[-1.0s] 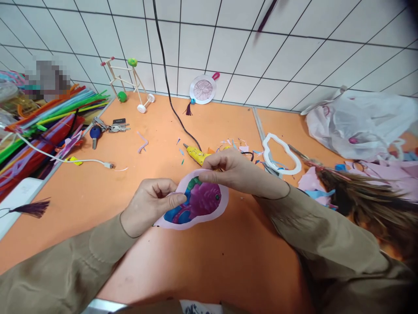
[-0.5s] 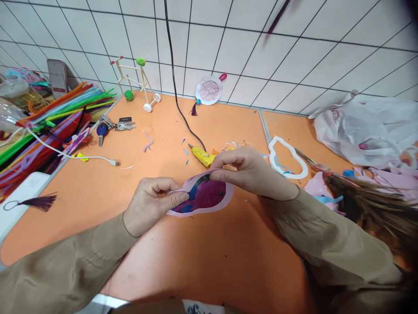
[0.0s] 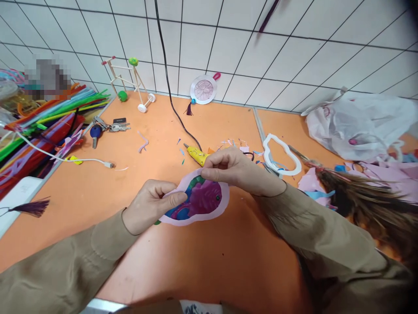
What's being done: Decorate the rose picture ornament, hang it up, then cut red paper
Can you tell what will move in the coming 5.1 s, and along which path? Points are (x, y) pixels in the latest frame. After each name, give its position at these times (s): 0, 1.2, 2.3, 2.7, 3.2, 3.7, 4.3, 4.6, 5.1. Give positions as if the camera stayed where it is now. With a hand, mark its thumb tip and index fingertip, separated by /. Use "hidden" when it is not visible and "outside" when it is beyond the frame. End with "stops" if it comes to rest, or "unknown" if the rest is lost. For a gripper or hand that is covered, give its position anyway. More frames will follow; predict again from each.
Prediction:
pink rose picture ornament with bead and tassel: (196, 198) (177, 179) (188, 188) (187, 198) (192, 193) (197, 206) (195, 211) (197, 198) (204, 189)
left hand: (191, 195)/(179, 211) (165, 167)/(182, 174) (186, 198)/(191, 205) (193, 211)/(185, 218) (171, 192)/(171, 204) (186, 215)/(201, 219) (202, 206)/(197, 210) (209, 183)/(198, 189) (215, 175)/(203, 184)
right hand: (197, 172)/(210, 183) (188, 183)/(192, 182) (192, 207)/(197, 208) (189, 224)/(191, 213) (193, 214)/(198, 206) (197, 222)/(193, 217) (205, 208)/(212, 205) (292, 183)/(288, 185) (265, 186)/(260, 178)

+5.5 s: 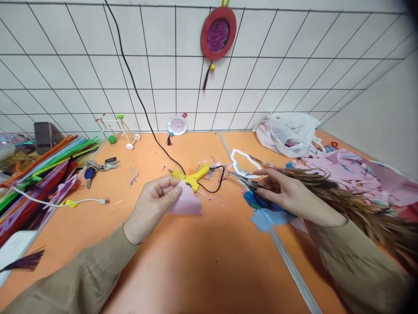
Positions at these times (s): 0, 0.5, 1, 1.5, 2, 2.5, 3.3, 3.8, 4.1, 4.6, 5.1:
pink rose picture ornament with bead and tassel: (186, 201) (186, 201) (138, 181) (173, 191) (173, 195) (172, 197) (172, 196) (174, 195) (175, 197) (177, 198) (181, 191)
black-handled scissors: (251, 183) (273, 176) (229, 192) (183, 209) stops
left hand: (186, 185)/(185, 193) (187, 183)/(187, 190) (140, 157)/(139, 163) (177, 173)/(178, 184) (180, 174)/(180, 191) (177, 176)/(170, 195) (177, 177)/(174, 194) (179, 175)/(173, 196) (178, 176)/(174, 197) (181, 177)/(177, 195) (188, 181)/(188, 184)
right hand: (257, 188)/(251, 177) (265, 198)/(260, 176) unknown

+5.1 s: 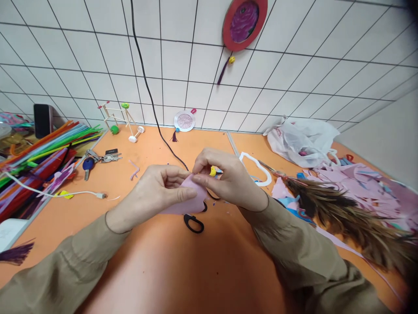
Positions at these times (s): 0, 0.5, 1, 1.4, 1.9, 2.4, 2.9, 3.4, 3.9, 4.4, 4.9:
pink rose picture ornament with bead and tassel: (189, 197) (187, 202) (190, 199) (189, 201) (190, 194) (172, 199) (165, 196) (182, 185) (180, 205) stops
left hand: (198, 187)/(196, 189) (190, 184)/(186, 188) (189, 184)/(180, 198) (188, 186)/(184, 199) (190, 188)/(176, 198) (180, 184)/(167, 194) (169, 181)/(158, 191) (181, 178)/(174, 191) (189, 177)/(190, 191) (185, 175)/(180, 192) (187, 178)/(185, 194)
right hand: (192, 175)/(196, 178) (189, 182)/(195, 184) (190, 179)/(199, 185) (189, 181)/(196, 188) (199, 169)/(206, 178) (197, 188)/(196, 178) (201, 175)/(203, 171) (203, 166)/(205, 168) (193, 177)/(192, 184) (195, 176)/(193, 188) (195, 179)/(193, 189)

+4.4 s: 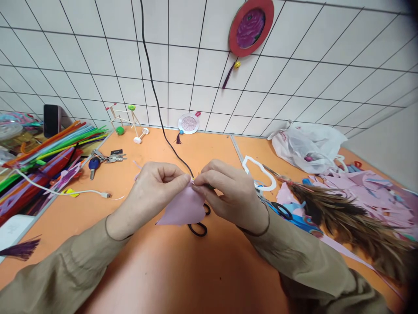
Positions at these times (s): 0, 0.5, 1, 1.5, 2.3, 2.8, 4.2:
pink rose picture ornament with bead and tassel: (185, 207) (186, 208) (186, 207) (186, 201) (179, 211) (176, 208) (184, 202)
left hand: (191, 177)/(186, 193) (193, 180)/(190, 195) (192, 179)/(189, 195) (193, 177)/(189, 196) (193, 194)/(186, 195) (196, 189)/(188, 195) (196, 182)/(197, 192)
right hand: (201, 178)/(198, 191) (200, 181)/(198, 192) (200, 180)/(204, 196) (203, 179)/(205, 193) (204, 188)/(207, 189) (199, 187)/(194, 177) (198, 178)/(202, 182)

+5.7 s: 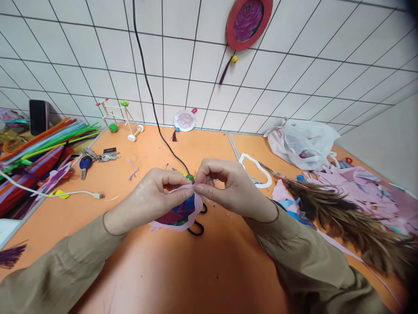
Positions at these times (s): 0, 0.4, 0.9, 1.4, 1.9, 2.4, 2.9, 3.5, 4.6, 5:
pink rose picture ornament with bead and tassel: (178, 208) (179, 207) (180, 212) (171, 209) (153, 197) (146, 202) (137, 202) (150, 208) (181, 190) (181, 200)
black-handled scissors: (197, 224) (197, 224) (197, 224) (197, 224) (189, 218) (188, 214) (209, 198) (203, 174) (204, 166) (209, 164)
left hand: (195, 188)/(190, 203) (195, 188)/(187, 191) (195, 194)/(194, 197) (189, 188)/(179, 197) (175, 175)/(170, 180) (172, 174)/(169, 181) (164, 180)/(162, 186) (177, 187)/(177, 193) (182, 183)/(183, 173) (192, 185)/(188, 195)
right hand: (191, 187)/(200, 189) (194, 183)/(203, 187) (193, 185)/(201, 189) (195, 187)/(199, 191) (195, 217)/(190, 209) (192, 217)/(186, 209) (219, 210)/(200, 194) (200, 194)/(198, 178) (207, 179)/(195, 164) (197, 181)/(196, 165)

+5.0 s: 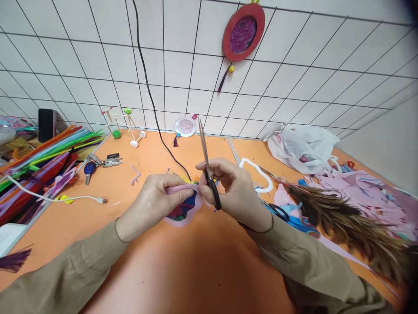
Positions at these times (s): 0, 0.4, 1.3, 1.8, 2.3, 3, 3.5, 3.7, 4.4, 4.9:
pink rose picture ornament with bead and tassel: (182, 204) (182, 198) (181, 183) (180, 183) (178, 192) (177, 196) (176, 199) stops
black-handled scissors: (208, 170) (225, 175) (215, 184) stops
left hand: (193, 190)/(189, 200) (189, 189)/(195, 191) (181, 183)/(189, 182) (181, 183)/(188, 183) (182, 185)/(192, 186) (182, 185)/(192, 188) (185, 184)/(192, 193) (183, 184)/(192, 187) (185, 186)/(195, 186) (181, 186)/(193, 187)
right hand: (197, 186)/(196, 170) (218, 189)/(209, 174) (225, 191)/(209, 185) (226, 190)/(208, 184) (226, 189)/(207, 183) (229, 188)/(208, 184) (227, 186)/(207, 182) (226, 187)/(208, 182) (225, 187)/(208, 181) (230, 184)/(208, 181)

